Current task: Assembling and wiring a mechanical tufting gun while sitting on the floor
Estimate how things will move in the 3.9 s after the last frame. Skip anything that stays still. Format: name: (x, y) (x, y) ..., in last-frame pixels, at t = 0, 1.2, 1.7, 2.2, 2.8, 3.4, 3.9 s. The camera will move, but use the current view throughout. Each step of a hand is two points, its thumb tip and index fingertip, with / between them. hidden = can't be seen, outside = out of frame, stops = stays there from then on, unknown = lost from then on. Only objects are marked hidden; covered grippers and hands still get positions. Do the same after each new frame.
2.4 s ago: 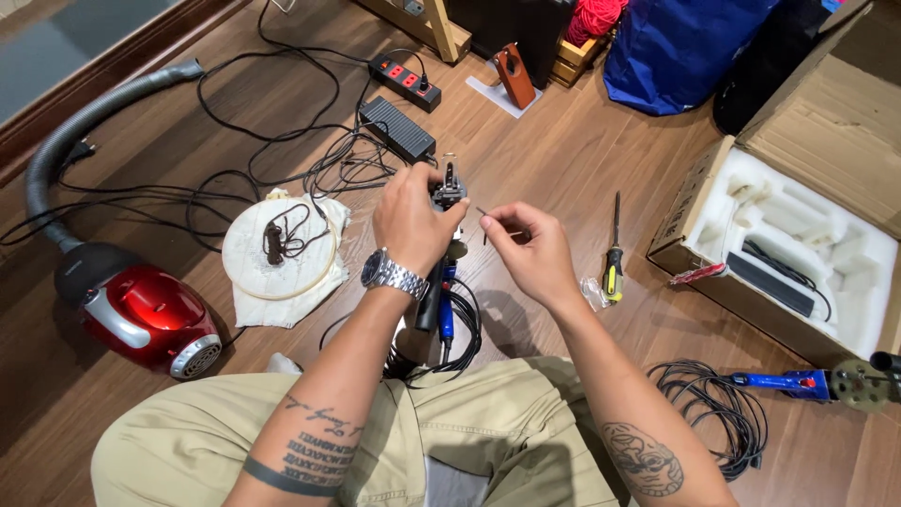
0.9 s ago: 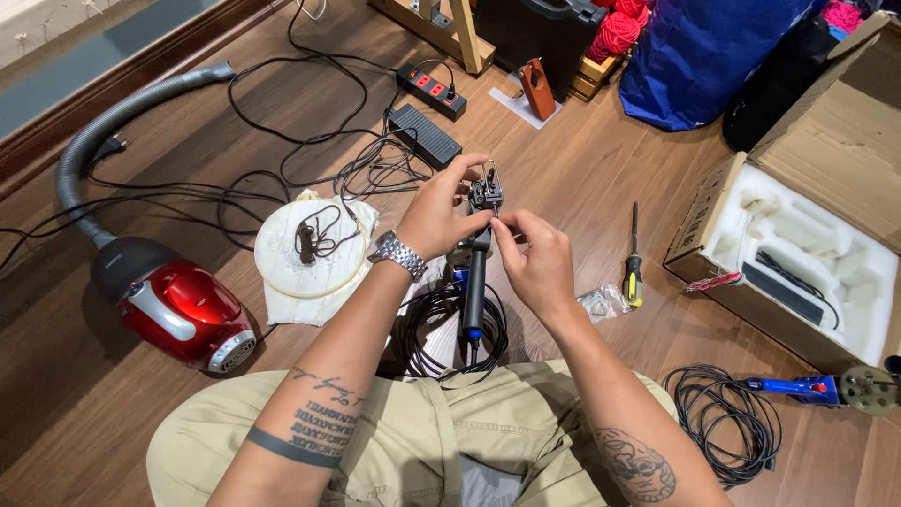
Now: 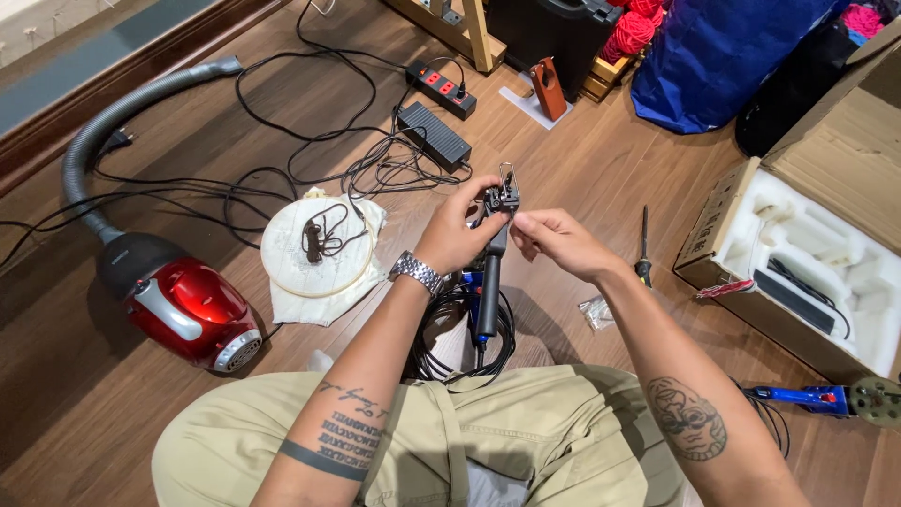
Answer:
small black hex key: (512, 215) (518, 213) (529, 206) (525, 209) (521, 212) (519, 236) (522, 219)
left hand: (505, 221)/(502, 181) (511, 223)/(504, 183) (515, 218)/(511, 176) (517, 229)/(517, 182) (517, 220)/(505, 178) (512, 243)/(511, 201) (502, 226)/(516, 201)
right hand: (518, 215)/(522, 247) (521, 214)/(524, 246) (531, 216)/(552, 238) (530, 233)/(524, 221) (527, 211)/(533, 217) (538, 221)/(532, 222) (530, 219)/(526, 221)

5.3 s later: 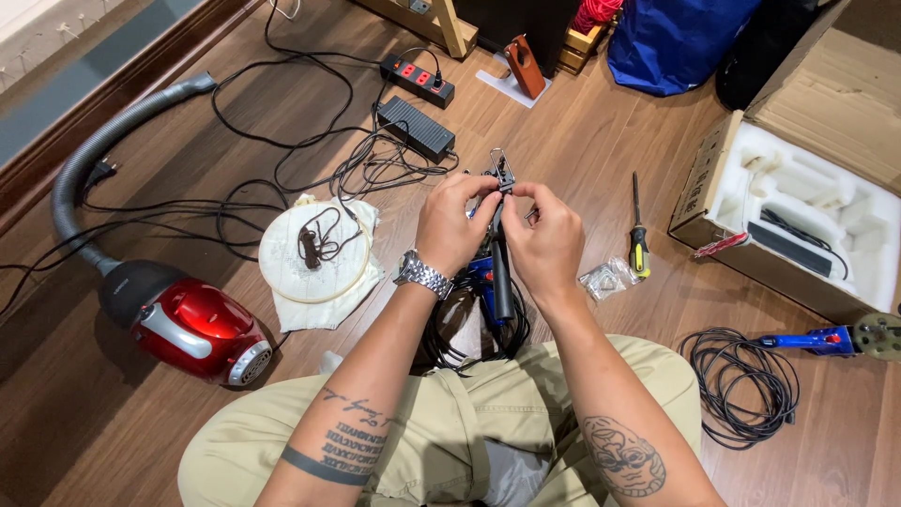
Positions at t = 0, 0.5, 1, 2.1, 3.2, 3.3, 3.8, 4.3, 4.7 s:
bent metal wire presser foot: (497, 158) (497, 158) (497, 158) (497, 158) (497, 158) (497, 158) (497, 158) (500, 173) (509, 187)
left hand: (495, 197)/(498, 186) (497, 198)/(498, 187) (497, 199)/(498, 188) (498, 199)/(500, 190) (497, 199)/(498, 189) (497, 199)/(498, 188) (495, 198)/(497, 190) (499, 176)/(494, 182) (497, 191)/(499, 187)

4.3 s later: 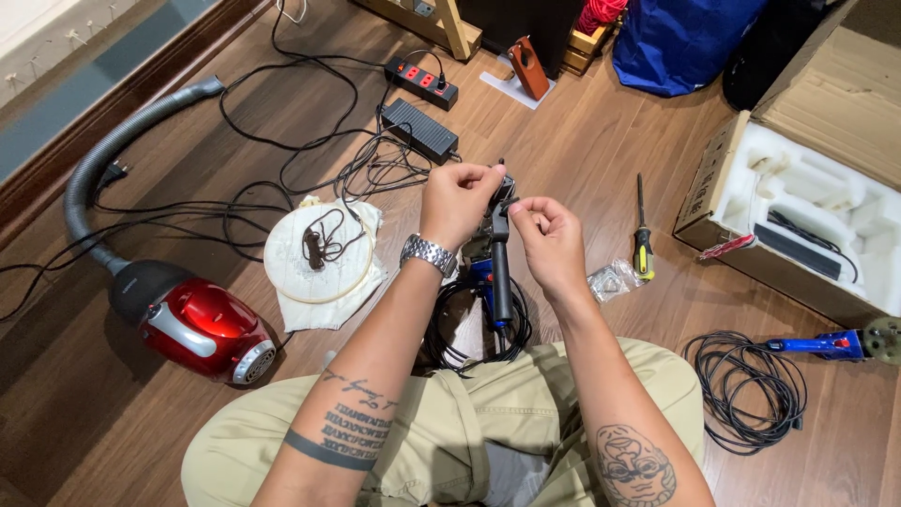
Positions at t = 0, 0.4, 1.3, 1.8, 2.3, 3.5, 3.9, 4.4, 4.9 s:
bent metal wire presser foot: (500, 172) (509, 185) (513, 172) (564, 207) (554, 225) (548, 229) stops
left hand: (499, 174)/(495, 180) (498, 189)/(499, 186) (486, 177)/(496, 153) (439, 182)/(441, 172) (440, 226)/(441, 223) (450, 211)/(451, 208) (452, 209)/(454, 207) (507, 241)/(482, 250) (489, 226)/(460, 207)
right hand: (513, 209)/(514, 207) (511, 209)/(514, 205) (519, 186)/(530, 183) (570, 207)/(576, 207) (555, 232)/(564, 229) (559, 249)/(563, 242) (563, 248)/(567, 241) (537, 243)/(538, 241) (515, 256)/(509, 241)

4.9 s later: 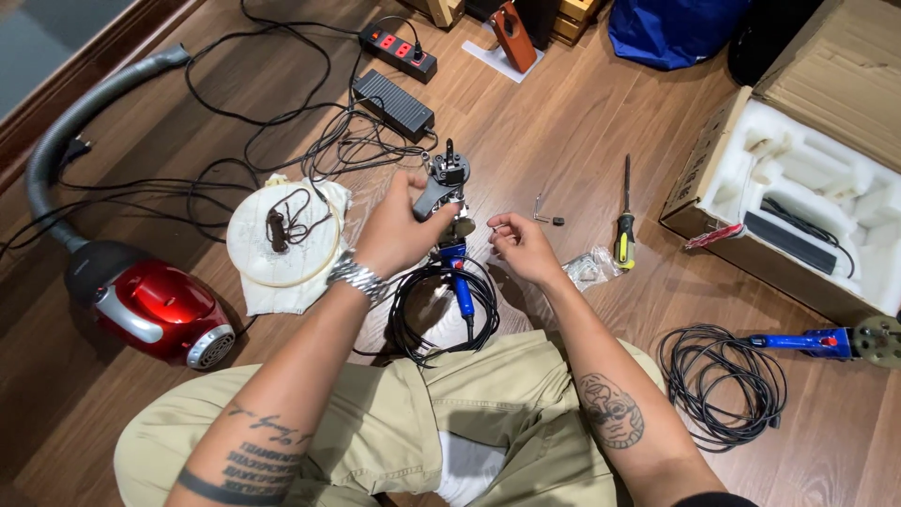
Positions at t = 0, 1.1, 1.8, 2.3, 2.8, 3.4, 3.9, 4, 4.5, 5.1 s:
blue and black tufting gun: (448, 223) (422, 224) (430, 225) (423, 224) (417, 227) (427, 248) (426, 250) stops
coiled black power cord: (442, 310) (347, 300) (349, 288) (287, 255) stops
small black hex key: (494, 230) hidden hidden hidden hidden (486, 221) (469, 223) (468, 223) (464, 227) (463, 236)
left hand: (455, 211)/(427, 190) (449, 187)/(428, 183) (454, 213)/(463, 184) (458, 216)/(462, 185) (451, 225)/(450, 184) (448, 248)/(449, 203) stops
right hand: (496, 241)/(491, 224) (403, 300)/(419, 310) (389, 304)/(390, 321) (347, 285)/(339, 294) (399, 324)/(387, 310) (507, 238)/(491, 215) (477, 229)/(471, 225) (478, 230)/(472, 226) (474, 235)/(476, 233) (473, 250)/(470, 236)

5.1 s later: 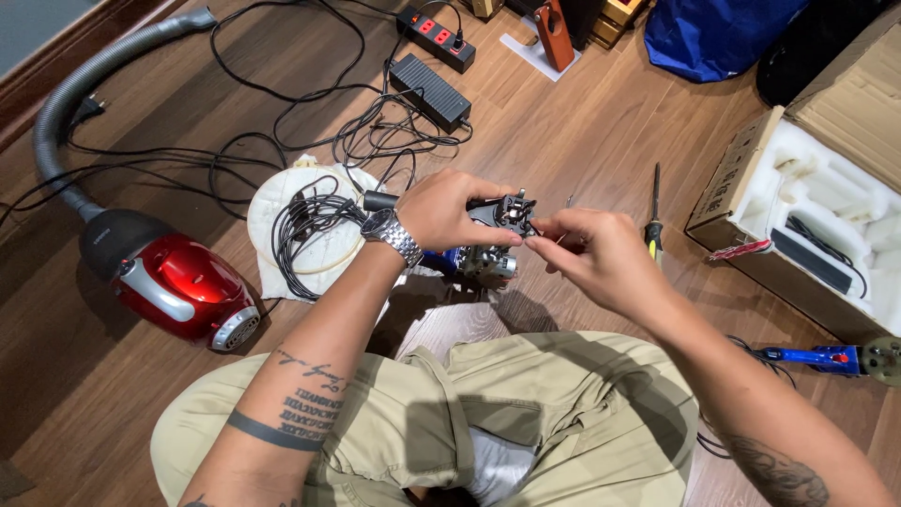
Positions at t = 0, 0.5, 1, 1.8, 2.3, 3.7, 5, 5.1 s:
blue and black tufting gun: (484, 245) (486, 238) (492, 236) (493, 223) (498, 224) (506, 239) (497, 243) (497, 244)
small black hex key: (531, 232) (536, 233) (540, 232) (537, 230) (541, 227) (554, 218) (521, 237) (521, 239)
left hand: (510, 244)/(514, 198) (521, 237)/(491, 210) (515, 236)/(482, 211) (511, 198)/(495, 197) (514, 200)/(498, 198) (523, 215)/(509, 205) (531, 256)/(515, 203) (532, 256)/(516, 203)
right hand: (541, 247)/(537, 232) (538, 253)/(530, 211) (540, 250)/(519, 232) (543, 245)/(513, 211) (551, 242)/(524, 217) (575, 220)/(568, 219) (527, 256)/(527, 257) (526, 254)/(528, 257)

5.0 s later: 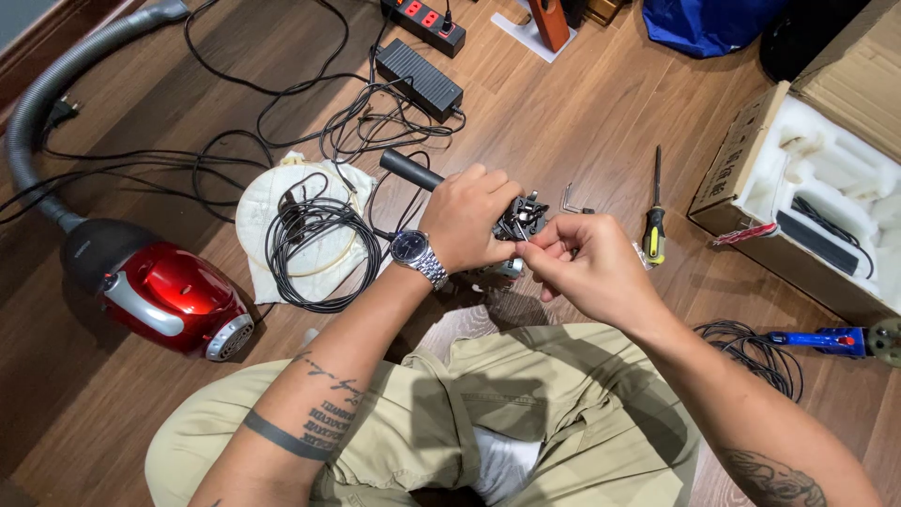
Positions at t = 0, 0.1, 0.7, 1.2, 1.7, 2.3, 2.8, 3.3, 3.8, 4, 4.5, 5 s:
small black hex key: (521, 234) (521, 236) (508, 228) (512, 233) (502, 235) (496, 240) (510, 237) (511, 243) (506, 248) (510, 246) (517, 238) (521, 236)
left hand: (532, 251)/(513, 196) (533, 251)/(514, 196) (516, 230)/(515, 196) (505, 230)/(512, 195) (525, 238)/(516, 190) (520, 237)/(516, 191) (540, 228)/(519, 192) (544, 244)/(522, 195) (516, 271)/(487, 212) (498, 259)/(491, 223) (506, 269)/(500, 214) (502, 263)/(489, 213)
right hand: (528, 255)/(527, 255) (527, 253)/(529, 254) (503, 237)/(505, 250) (500, 241)/(511, 251) (485, 255)/(516, 212) (482, 254)/(505, 220) (489, 259)/(545, 190) (491, 267)/(541, 198) (480, 274)/(548, 197) (482, 265)/(548, 195) (484, 256)/(557, 195) (499, 254)/(554, 191)

